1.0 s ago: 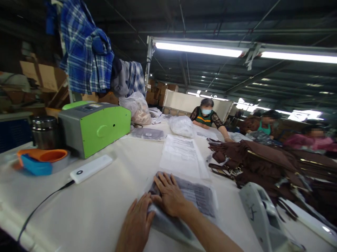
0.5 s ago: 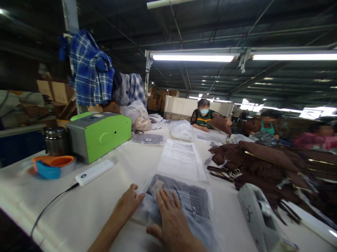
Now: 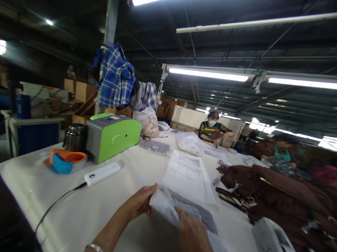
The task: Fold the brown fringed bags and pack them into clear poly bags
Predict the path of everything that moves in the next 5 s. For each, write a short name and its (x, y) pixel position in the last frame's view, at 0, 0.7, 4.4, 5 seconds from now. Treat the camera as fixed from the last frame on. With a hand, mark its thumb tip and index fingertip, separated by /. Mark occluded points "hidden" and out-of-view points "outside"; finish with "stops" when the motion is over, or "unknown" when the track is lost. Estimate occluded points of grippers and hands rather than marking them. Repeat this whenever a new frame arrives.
brown bag packed in clear poly bag: (183, 213) (160, 161) (154, 144) (154, 144)
brown fringed bag with wrist strap: (276, 183) (276, 183) (276, 183) (276, 177)
left hand: (160, 185)/(159, 198) (153, 166)/(159, 169) unknown
right hand: (184, 224)/(174, 206) (168, 151)/(166, 155) (264, 173)/(263, 178) (277, 170)/(275, 172)

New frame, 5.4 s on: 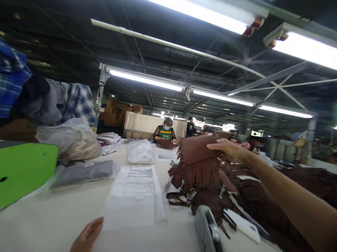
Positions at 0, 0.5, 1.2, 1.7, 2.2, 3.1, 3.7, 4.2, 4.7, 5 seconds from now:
brown fringed bag with wrist strap: (200, 153) outside outside outside outside outside outside outside outside outside
right hand: (206, 148)/(206, 150) outside outside outside outside (114, 249)/outside outside outside outside unknown

